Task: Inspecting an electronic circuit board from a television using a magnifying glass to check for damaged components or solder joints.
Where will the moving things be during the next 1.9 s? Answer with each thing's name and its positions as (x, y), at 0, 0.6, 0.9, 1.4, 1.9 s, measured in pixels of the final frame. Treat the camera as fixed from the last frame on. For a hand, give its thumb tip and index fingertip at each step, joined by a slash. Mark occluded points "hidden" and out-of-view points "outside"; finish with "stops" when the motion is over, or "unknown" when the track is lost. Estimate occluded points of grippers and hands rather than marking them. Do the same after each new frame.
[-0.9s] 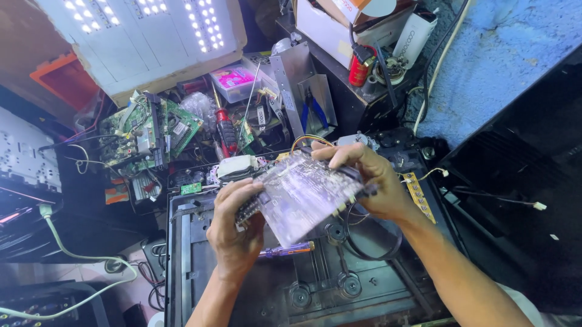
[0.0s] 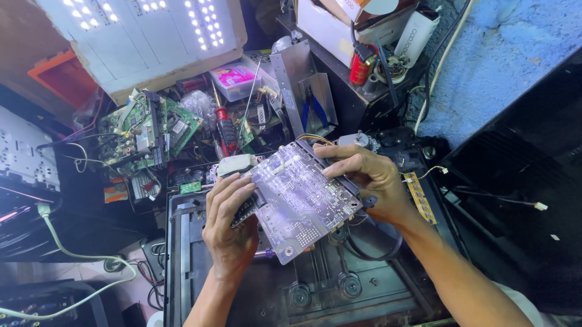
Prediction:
television circuit board with black port strip: (296, 200) (289, 190) (286, 185) (294, 181) (293, 189)
left hand: (250, 205)/(251, 189) (257, 204)/(236, 180) (254, 208)/(230, 177) (260, 198)/(243, 159) (259, 198)/(254, 163)
right hand: (330, 196)/(328, 175) (330, 189)/(321, 158) (332, 184)/(323, 151) (341, 184)/(329, 143) (331, 199)/(334, 136)

